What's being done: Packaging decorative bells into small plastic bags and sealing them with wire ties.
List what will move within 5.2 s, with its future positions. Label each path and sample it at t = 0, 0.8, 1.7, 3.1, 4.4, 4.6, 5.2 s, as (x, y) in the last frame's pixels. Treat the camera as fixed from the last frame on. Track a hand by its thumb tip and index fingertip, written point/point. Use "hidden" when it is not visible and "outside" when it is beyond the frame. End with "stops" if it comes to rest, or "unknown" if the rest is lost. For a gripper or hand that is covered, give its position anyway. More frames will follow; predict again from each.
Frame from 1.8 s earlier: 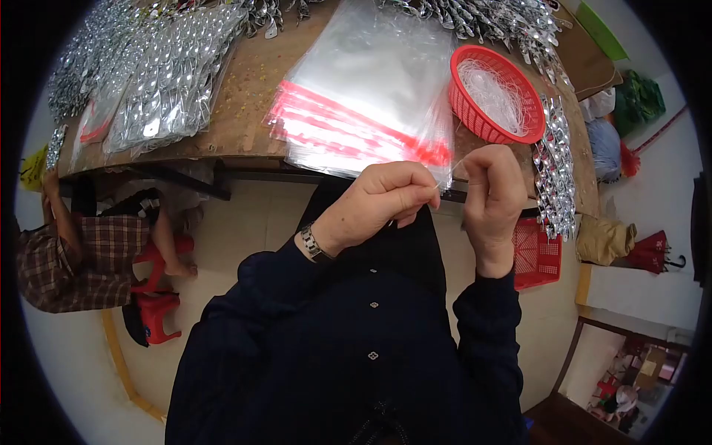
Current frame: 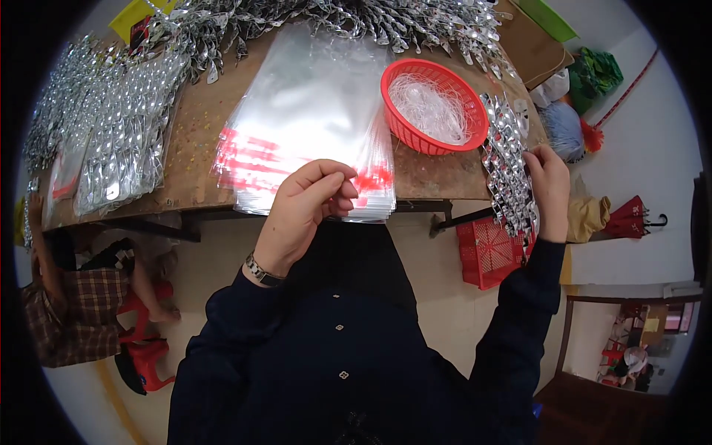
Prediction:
silver spiral ornament: (522, 178) (506, 154) hidden hidden hidden hidden hidden
silver spiral ornament: hidden hidden hidden (265, 133) (325, 162) (322, 162) (311, 181)
left hand: (335, 175)/(352, 173) (314, 157)/(328, 155) (215, 74)/(209, 77) (286, 186)/(271, 145) (333, 161)/(344, 171) (330, 161)/(343, 170) (325, 156)/(340, 162)
right hand: (529, 153)/(534, 157) (511, 131)/(518, 132) (405, 203)/(402, 198) (303, 169)/(285, 152) (415, 91)/(418, 86) (412, 94)/(421, 91) (417, 89)/(423, 91)

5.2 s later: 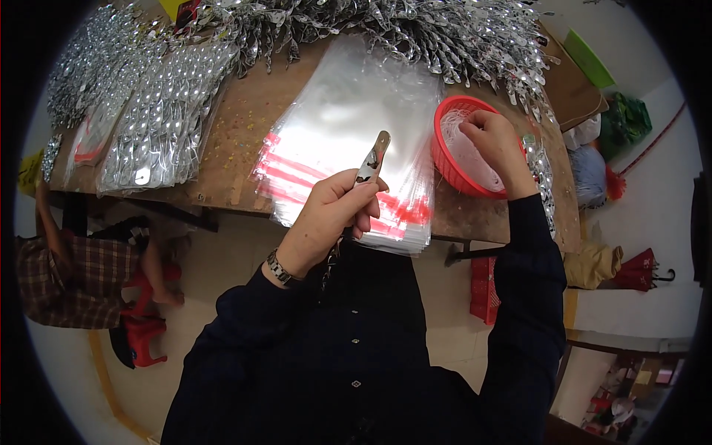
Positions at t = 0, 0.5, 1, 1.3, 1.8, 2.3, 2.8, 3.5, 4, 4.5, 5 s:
silver spiral ornament: (354, 206) (351, 208) (349, 207) (355, 209) (373, 218) (368, 223) (344, 207) (342, 205) (370, 194) (367, 190) (360, 208)
thin clear string: hidden hidden (458, 119) (465, 137) (417, 183) (412, 195) (396, 210) (404, 213) (400, 209) (398, 214) (416, 210)
left hand: (372, 184)/(385, 191) (369, 186)/(381, 192) (366, 183)/(379, 189) (379, 181)/(390, 187) (404, 184)/(410, 199) (399, 189)/(403, 200) (368, 167)/(374, 175) (370, 175)/(372, 180) (393, 205)/(391, 217) (389, 206)/(394, 207) (357, 176)/(388, 189)
right hand: (463, 126)/(467, 128) (464, 128)/(468, 129) (469, 113)/(470, 120) (476, 129)/(476, 134) (427, 203)/(416, 182) (412, 234)/(410, 191) (421, 258)/(413, 234) (447, 251)/(441, 234) (405, 219)/(403, 203) (408, 220)/(405, 220) (419, 218)/(419, 220)

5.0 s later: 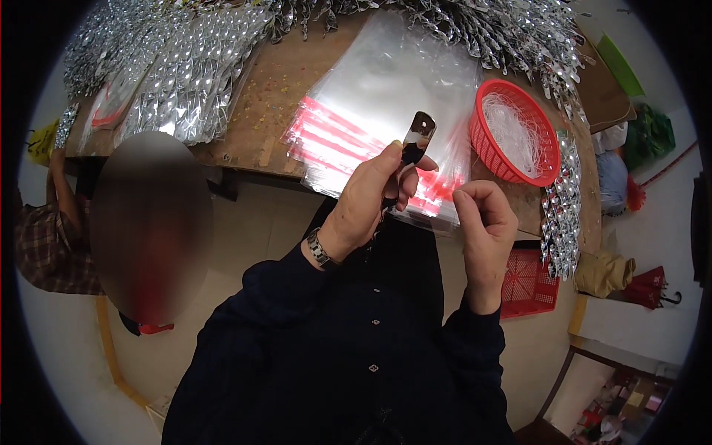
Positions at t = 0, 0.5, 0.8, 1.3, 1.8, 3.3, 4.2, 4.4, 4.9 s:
silver spiral ornament: (398, 178) (429, 177) (433, 175) (435, 177) (437, 179) (438, 217) (418, 223) (415, 223) (393, 221)
thin clear string: (455, 186) (459, 184) (457, 183) (459, 181) (460, 179) (455, 200) (425, 216) (419, 219) (418, 226)
left hand: (398, 145)/(428, 162) (421, 173)/(437, 180) (422, 177)/(438, 180) (425, 182)/(439, 184) (427, 185)/(439, 189) (436, 206)/(450, 198) (409, 182)/(414, 185) (379, 151)/(387, 156) (364, 135)/(373, 140)

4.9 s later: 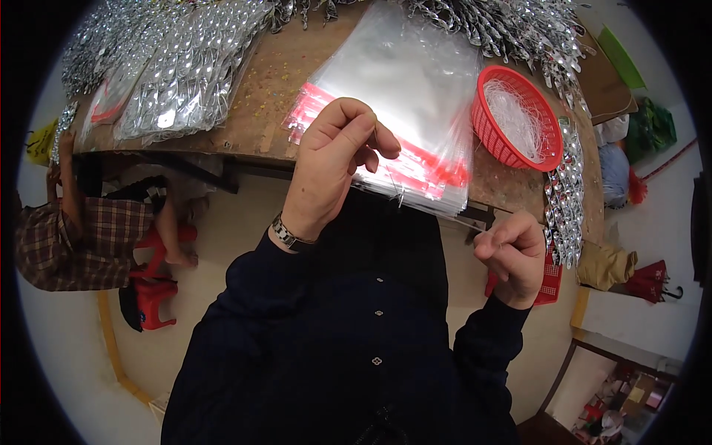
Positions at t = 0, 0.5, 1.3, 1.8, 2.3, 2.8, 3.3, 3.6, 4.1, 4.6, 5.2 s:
silver spiral ornament: (397, 202) (384, 202) hidden hidden hidden hidden hidden hidden hidden (410, 221) hidden
thin clear string: (423, 208) (439, 189) (445, 163) (441, 164) (436, 166) (430, 177) (431, 178) (441, 183) (451, 173) (464, 182) (470, 168)
left hand: (367, 117)/(377, 122) (412, 140)/(418, 142) (425, 163)/(432, 158) (423, 165)/(430, 167) (426, 164)/(435, 164) (430, 166)/(436, 169) (430, 170)/(435, 174) (434, 176)/(439, 179) (435, 174)/(438, 175) (442, 189)/(453, 189) (445, 176)/(448, 179)
right hand: (491, 251)/(498, 239) (473, 190)/(472, 189) (448, 164)/(445, 162) (440, 172)/(438, 144) (426, 182)/(429, 142) (425, 185)/(428, 144) (438, 183)/(437, 147) (461, 172)/(455, 138) (467, 168)/(470, 165) (489, 165)/(485, 173) (495, 182)/(490, 187)

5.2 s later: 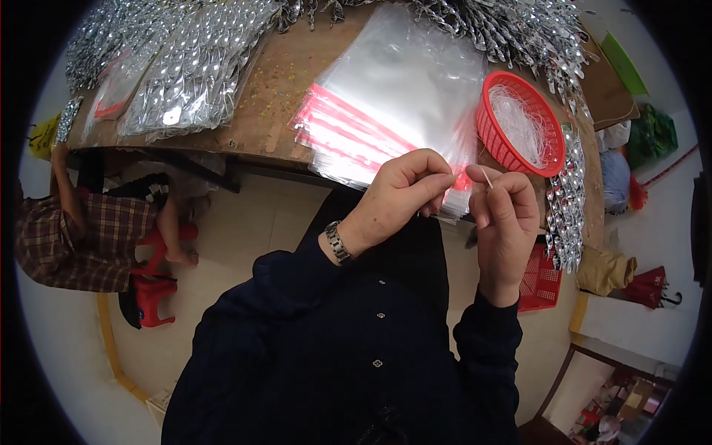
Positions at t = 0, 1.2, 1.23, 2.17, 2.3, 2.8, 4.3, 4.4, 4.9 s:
thin clear string: (474, 172) (449, 200) (449, 200) (456, 198) (456, 199) (455, 195) (452, 192) (452, 192) (458, 199)
left hand: (448, 180)/(452, 183) (445, 185)/(451, 193) (445, 185)/(450, 193) (450, 199)/(450, 212) (450, 200)/(451, 211) (445, 191)/(449, 199) (442, 200)/(441, 202) (444, 199)/(443, 203) (446, 197)/(446, 206)
right hand: (498, 187)/(493, 192) (451, 208)/(454, 203) (452, 207)/(455, 202) (463, 194)/(465, 194) (464, 193)/(464, 192) (466, 199)/(466, 194) (460, 195)/(463, 194) (461, 195)/(464, 194) (474, 192)/(467, 191)

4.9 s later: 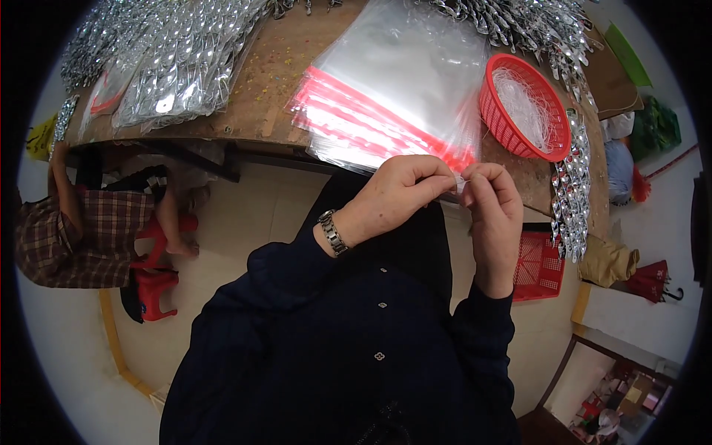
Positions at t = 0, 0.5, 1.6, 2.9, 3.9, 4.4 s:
silver spiral ornament: hidden hidden hidden hidden (571, 230) (579, 188)
thin clear string: (462, 181) (494, 183) (502, 175) (493, 185) (585, 209) hidden
left hand: (449, 180)/(449, 189) (443, 186)/(443, 195) (441, 181)/(446, 186) (449, 203)/(454, 212) (443, 145)/(459, 144) (437, 161)/(453, 163)
right hand: (478, 175)/(470, 173) (552, 174)/(554, 168) (575, 167)/(578, 154) (520, 179)/(517, 179) (579, 219)/(576, 218) (592, 164)/(595, 168)

